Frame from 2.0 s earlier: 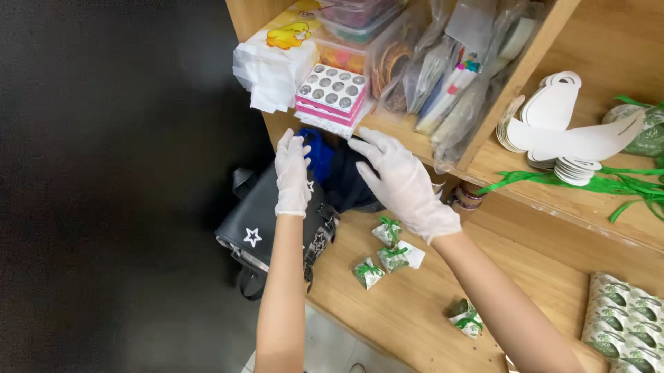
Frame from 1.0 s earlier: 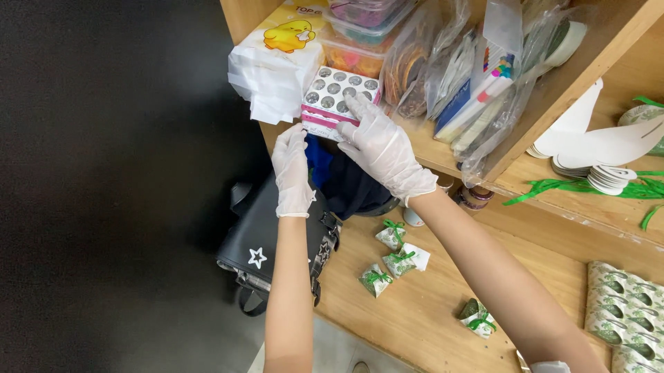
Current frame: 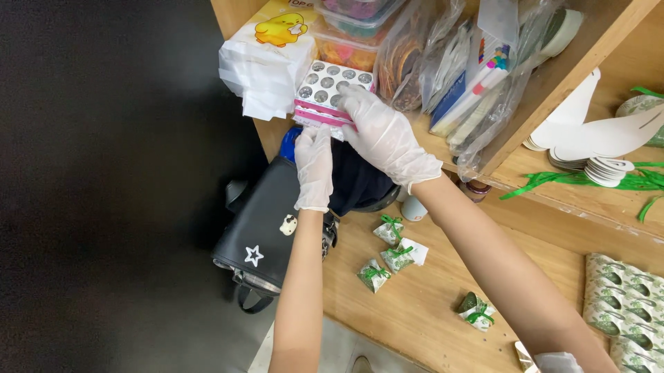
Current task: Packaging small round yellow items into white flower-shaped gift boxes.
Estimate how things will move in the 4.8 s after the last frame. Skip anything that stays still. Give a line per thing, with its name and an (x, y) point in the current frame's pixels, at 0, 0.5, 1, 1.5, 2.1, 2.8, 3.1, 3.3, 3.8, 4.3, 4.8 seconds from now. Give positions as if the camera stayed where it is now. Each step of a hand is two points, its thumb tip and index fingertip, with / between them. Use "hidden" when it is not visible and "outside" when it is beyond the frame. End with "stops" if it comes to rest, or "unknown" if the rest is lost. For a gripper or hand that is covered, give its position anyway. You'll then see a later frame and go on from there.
small printed translucent plastic bag: (317, 126) (320, 123) (313, 140) (304, 181) (439, 263) (581, 340) outside outside outside outside outside
left hand: (325, 125)/(330, 126) (316, 126)/(319, 118) (291, 154)/(300, 125) (285, 199)/(300, 165) (396, 262)/(403, 262) (559, 336)/(559, 324) outside outside/(637, 365) outside outside outside/(610, 334)
right hand: (345, 126)/(343, 107) (347, 121)/(340, 92) (345, 120)/(341, 90) (353, 132)/(346, 97) (466, 277)/(464, 263) (608, 363)/(627, 347) outside outside outside outside outside

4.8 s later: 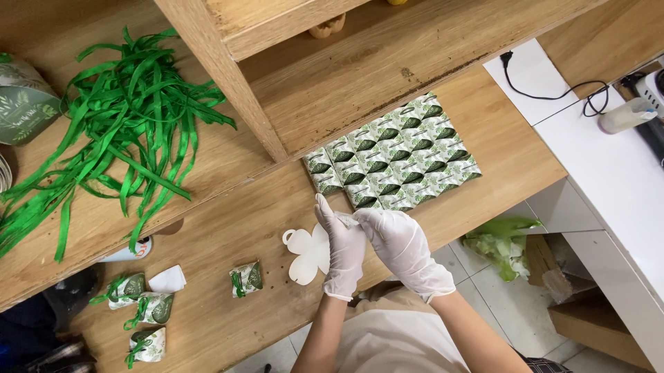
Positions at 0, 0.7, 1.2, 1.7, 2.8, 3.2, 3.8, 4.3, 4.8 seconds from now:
small printed translucent plastic bag: (348, 219) (346, 205) (352, 212) (355, 215) (367, 215) (370, 219) (366, 222) (359, 224) (355, 217)
left hand: (362, 222)/(321, 196) (351, 216)/(332, 193) (348, 210)/(325, 189) (364, 213)/(331, 185) (356, 217)/(351, 191) (357, 222)/(343, 197) (366, 232)/(340, 206) (330, 214)/(350, 201) (331, 204)/(352, 203)
right hand: (363, 225)/(360, 216) (366, 230)/(362, 205) (362, 226)/(371, 206) (373, 229)/(373, 213) (379, 221)/(381, 217) (378, 219)/(382, 215) (378, 218)/(377, 213) (372, 222)/(366, 215) (370, 223)/(372, 205)

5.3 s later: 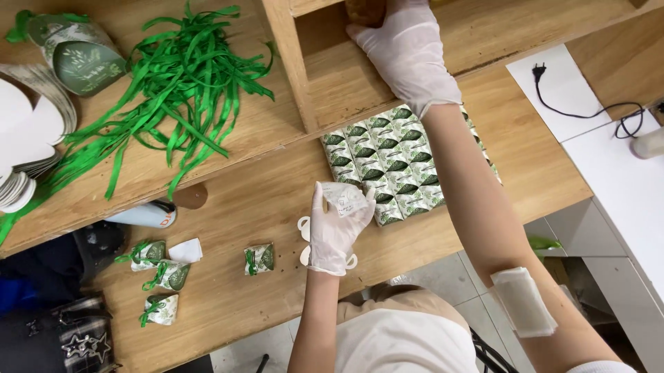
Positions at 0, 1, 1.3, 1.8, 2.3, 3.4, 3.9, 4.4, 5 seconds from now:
small printed translucent plastic bag: (344, 198) (334, 185) (332, 182) (330, 170) (338, 169) (336, 169) (333, 174) (339, 178) (335, 180)
round yellow flower-shaped item: (365, 11) (345, 212) (346, 208) (354, 193) (359, 196) (361, 206) (374, 208) (375, 232) hidden
left hand: (316, 184)/(347, 181) (304, 176)/(315, 172) (306, 177)/(317, 173) (323, 183)/(327, 163) (340, 186)/(304, 163) (344, 194)/(337, 175) (347, 204)/(337, 176) (347, 210)/(337, 174) (343, 207)/(335, 180)
right hand: (352, 24)/outside (348, 230)/(346, 209) (348, 226)/(352, 215) (353, 214)/(358, 205) (358, 218)/(361, 206) (359, 228)/(361, 218) (371, 225)/(379, 188) (371, 210)/(364, 205) (363, 213)/(355, 199)

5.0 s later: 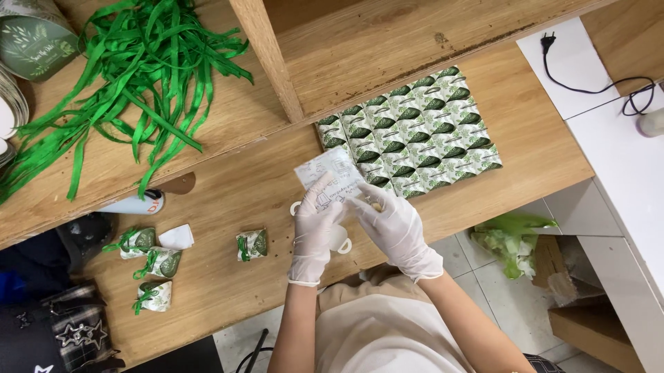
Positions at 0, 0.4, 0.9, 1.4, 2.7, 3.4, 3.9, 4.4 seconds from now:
small printed translucent plastic bag: (331, 177) (339, 188) (340, 195) (362, 183) (355, 200) (355, 194) (355, 192) (365, 210)
left hand: (340, 204)/(331, 175) (345, 214)/(322, 168) (348, 202)/(328, 176) (355, 203)/(328, 184) (348, 201)/(331, 167) (358, 182)/(344, 161) (349, 195)/(340, 165) (352, 218)/(351, 179)
right hand: (361, 213)/(352, 199) (360, 205)/(358, 195) (354, 212)/(354, 204) (364, 214)/(360, 202) (366, 205)/(374, 207) (360, 204)/(368, 210) (365, 203)/(372, 207) (380, 207)/(382, 207)

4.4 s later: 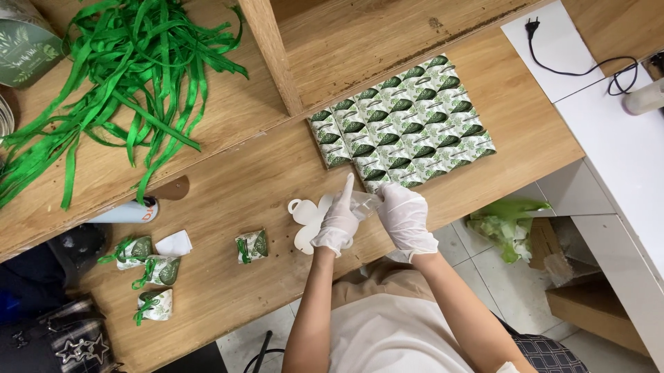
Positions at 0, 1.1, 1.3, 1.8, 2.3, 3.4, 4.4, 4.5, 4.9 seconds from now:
small printed translucent plastic bag: (363, 202) (365, 203) (364, 203) (362, 202) (345, 192) (341, 189) (335, 187) (334, 189) (348, 212)
round yellow flower-shaped item: hidden hidden hidden hidden (363, 210) (355, 197) (335, 183) (333, 186) (352, 204)
left hand: (351, 211)/(347, 172) (352, 190)/(360, 190) (349, 186)/(357, 190) (346, 185)/(358, 182) (320, 179)/(336, 177) (320, 180)/(330, 166) (310, 175)/(324, 150) (309, 177)/(327, 150) (333, 192)/(364, 178)
right hand: (379, 198)/(381, 198) (379, 204)/(385, 203) (377, 204)/(383, 202) (370, 205)/(386, 196) (367, 218)/(365, 204) (350, 208)/(359, 191) (356, 226)/(346, 198) (371, 233)/(365, 213) (372, 223)/(361, 198)

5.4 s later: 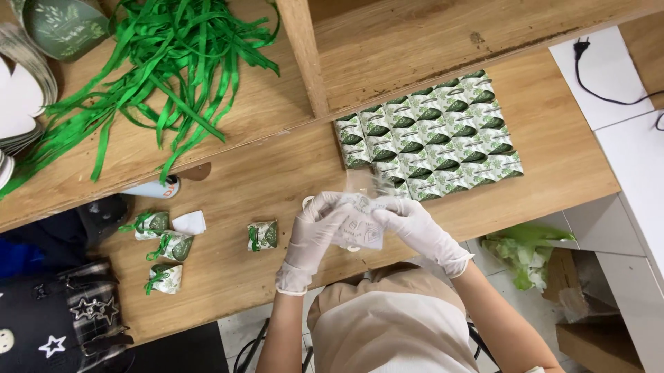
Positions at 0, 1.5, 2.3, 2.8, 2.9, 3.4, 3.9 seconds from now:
small printed translucent plastic bag: (360, 216) (335, 225) (315, 214) (340, 216) (343, 216) (354, 245) (337, 218)
round yellow flower-shaped item: hidden hidden (322, 210) (346, 215) (347, 216) (356, 245) (337, 217)
left hand: (348, 211)/(350, 200) (309, 215)/(315, 208) (296, 219)/(305, 206) (317, 218)/(327, 205) (320, 218)/(330, 206) (335, 240)/(345, 237) (312, 262)/(320, 258)
right hand: (378, 217)/(369, 210) (362, 191)/(357, 185) (328, 263)/(317, 243) (360, 199)/(358, 205) (359, 200)/(362, 204) (355, 238)/(354, 232) (339, 210)/(340, 209)

